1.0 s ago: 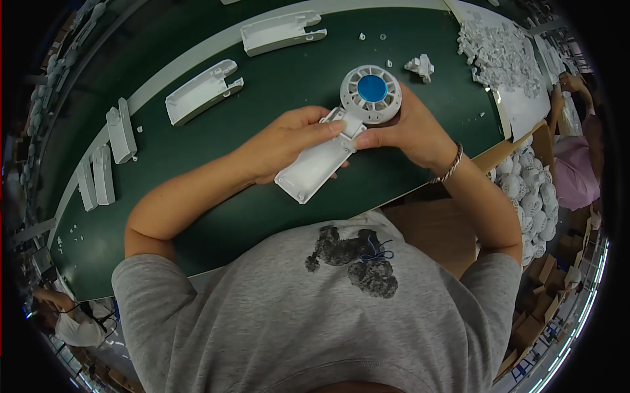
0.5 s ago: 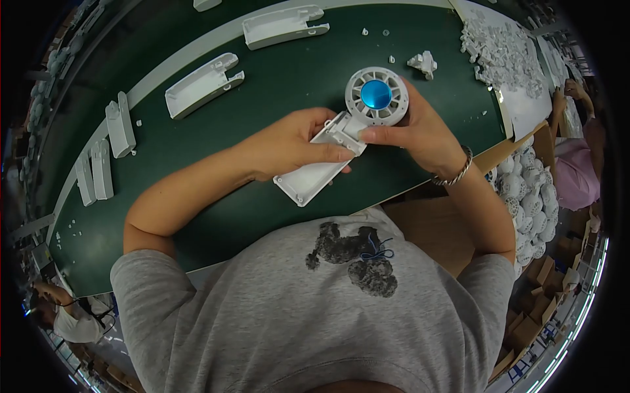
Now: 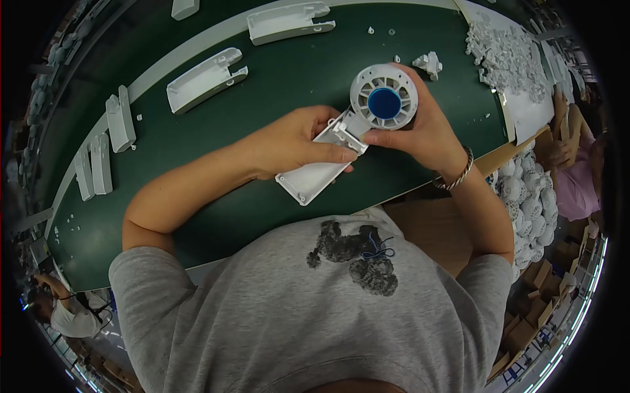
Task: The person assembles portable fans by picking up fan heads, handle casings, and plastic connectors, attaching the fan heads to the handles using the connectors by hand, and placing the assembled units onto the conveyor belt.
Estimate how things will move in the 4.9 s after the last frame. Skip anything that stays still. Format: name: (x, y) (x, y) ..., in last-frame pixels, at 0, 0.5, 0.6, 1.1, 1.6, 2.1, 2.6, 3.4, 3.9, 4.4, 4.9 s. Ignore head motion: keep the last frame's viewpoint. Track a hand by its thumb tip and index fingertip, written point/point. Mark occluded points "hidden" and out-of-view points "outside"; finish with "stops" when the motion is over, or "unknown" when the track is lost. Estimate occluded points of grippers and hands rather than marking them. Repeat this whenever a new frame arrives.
white portable fan with blue center cap: (351, 131) (352, 129) (351, 130) (367, 127) (390, 63) outside outside hidden hidden hidden hidden
white plastic handle casing: hidden hidden hidden hidden outside outside outside (462, 151) (457, 208) (484, 187) (463, 114)
left hand: (356, 156)/(353, 133) (358, 153)/(351, 132) (359, 144)/(350, 133) (360, 142)/(361, 126) (355, 71)/(353, 61) outside outside (434, 131)/(431, 120) (440, 196)/(435, 187) (451, 170)/(446, 158) (432, 97)/(423, 90)
right hand: (367, 140)/(380, 69) (362, 136)/(383, 66) (362, 138)/(382, 68) (396, 111)/(381, 75) (392, 79)/(408, 11) outside outside (533, 184)/(540, 174) (461, 178)/(467, 173) (518, 151)/(526, 144) (536, 164)/(540, 150)

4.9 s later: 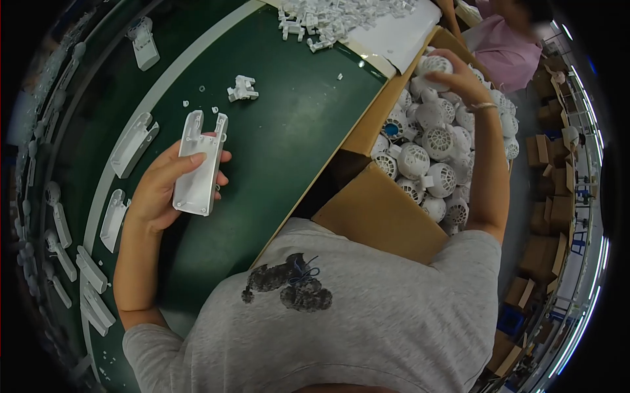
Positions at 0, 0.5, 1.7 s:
white plastic handle casing: (200, 164) (151, 197) (181, 247)
round white fan head with blue cap and wire: (434, 71) (254, 140) (219, 162)
left hand: (202, 154)/(216, 138) (164, 170)/(180, 151) (201, 198)/(214, 188)
right hand: (428, 75)/(428, 57) (264, 166)/(240, 114) (186, 173)/(231, 161)

